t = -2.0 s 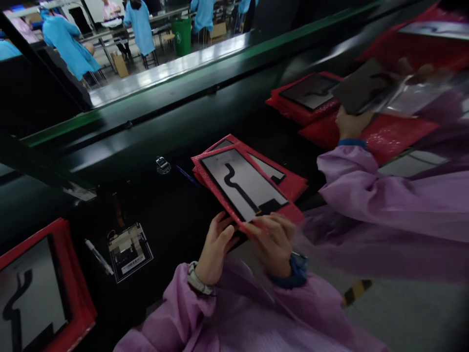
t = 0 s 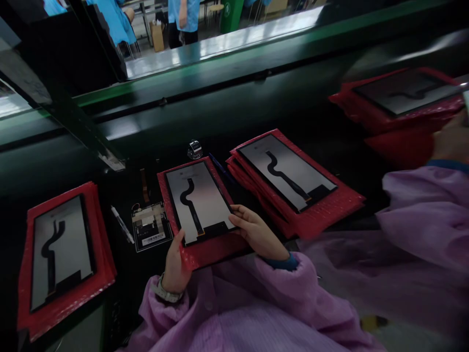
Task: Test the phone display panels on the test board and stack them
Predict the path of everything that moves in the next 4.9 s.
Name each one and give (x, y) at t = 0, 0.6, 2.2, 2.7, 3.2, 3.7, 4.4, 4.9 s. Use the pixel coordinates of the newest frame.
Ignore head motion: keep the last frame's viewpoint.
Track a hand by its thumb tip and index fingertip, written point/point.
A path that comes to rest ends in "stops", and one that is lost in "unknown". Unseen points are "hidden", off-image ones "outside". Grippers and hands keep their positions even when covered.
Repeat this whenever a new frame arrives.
blue pen: (221, 169) (221, 169) (302, 205) (232, 217) (229, 220) (385, 210) (356, 168) (412, 189)
left hand: (185, 227)/(193, 223) (195, 243)/(192, 224) (210, 260)/(210, 278) (192, 242)/(192, 249) (193, 243)/(195, 247) (192, 239)/(192, 245) (193, 237)/(190, 239) (190, 239)/(189, 235)
right hand: (227, 214)/(226, 208) (233, 194)/(230, 191) (312, 199)/(285, 221) (212, 212)/(219, 219) (210, 214)/(223, 225) (327, 178)/(339, 182) (311, 169)/(325, 178) (365, 169)/(362, 188)

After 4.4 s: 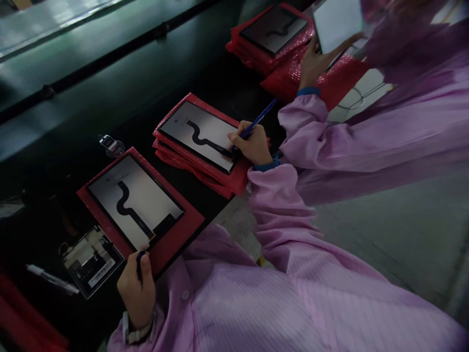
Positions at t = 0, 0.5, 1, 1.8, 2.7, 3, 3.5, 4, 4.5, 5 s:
blue pen: (254, 123) (287, 131) (171, 254) (190, 274) (154, 179) stops
orange flex cable of the test board: (66, 221) (66, 221) (66, 221) (66, 221) (62, 220) (48, 229) (57, 231) (71, 231) (102, 236) (110, 235)
left hand: (144, 256)/(147, 255) (144, 259)/(144, 252) (157, 281)/(161, 271) (173, 308)/(152, 274) (80, 232)/(58, 223) (57, 228)/(31, 225) (59, 229)/(62, 225) (70, 230)/(83, 224) (104, 232)/(113, 237) (113, 233)/(118, 241)
right hand: (226, 135)/(237, 140) (254, 128)/(259, 143) (152, 254)/(163, 268) (161, 274)/(142, 268) (133, 197)/(127, 185) (138, 220)/(122, 194) (138, 220)/(117, 198) (118, 211)/(106, 186) (113, 233)/(125, 233) (120, 231)/(127, 234)

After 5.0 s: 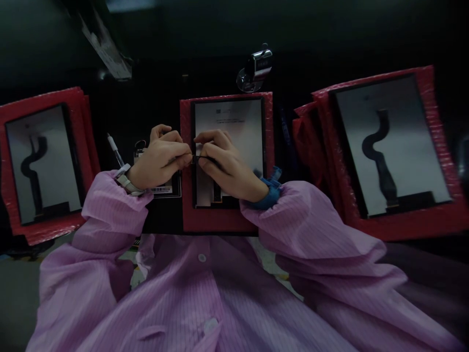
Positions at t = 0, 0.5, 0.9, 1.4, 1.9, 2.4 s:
orange flex cable of the test board: (186, 154) (182, 153) (178, 152) (172, 151) (168, 144) (168, 144)
left hand: (191, 155)/(184, 165) (191, 158)/(182, 166) (195, 158)/(190, 162) (170, 147)/(174, 141) (166, 191)/(175, 175) (165, 192)/(176, 174)
right hand: (200, 159)/(202, 167) (196, 163)/(200, 169) (197, 163)/(199, 167) (196, 161)/(194, 159) (203, 151)/(195, 141) (205, 146)/(197, 140)

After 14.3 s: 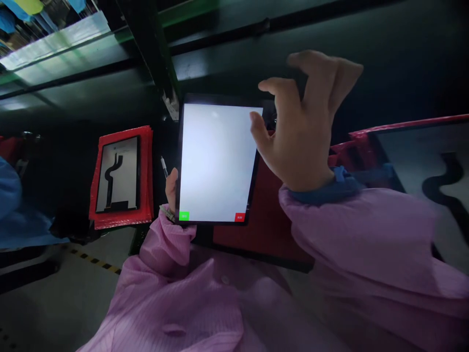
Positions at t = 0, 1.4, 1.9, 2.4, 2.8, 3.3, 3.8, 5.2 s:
display panel with black ribbon cable: hidden (210, 164) (247, 184) (254, 188) (259, 190) (266, 195) (267, 198) (300, 185)
right hand: (245, 120)/(245, 93) (267, 135)/(235, 115) (252, 108)/(240, 106) unknown

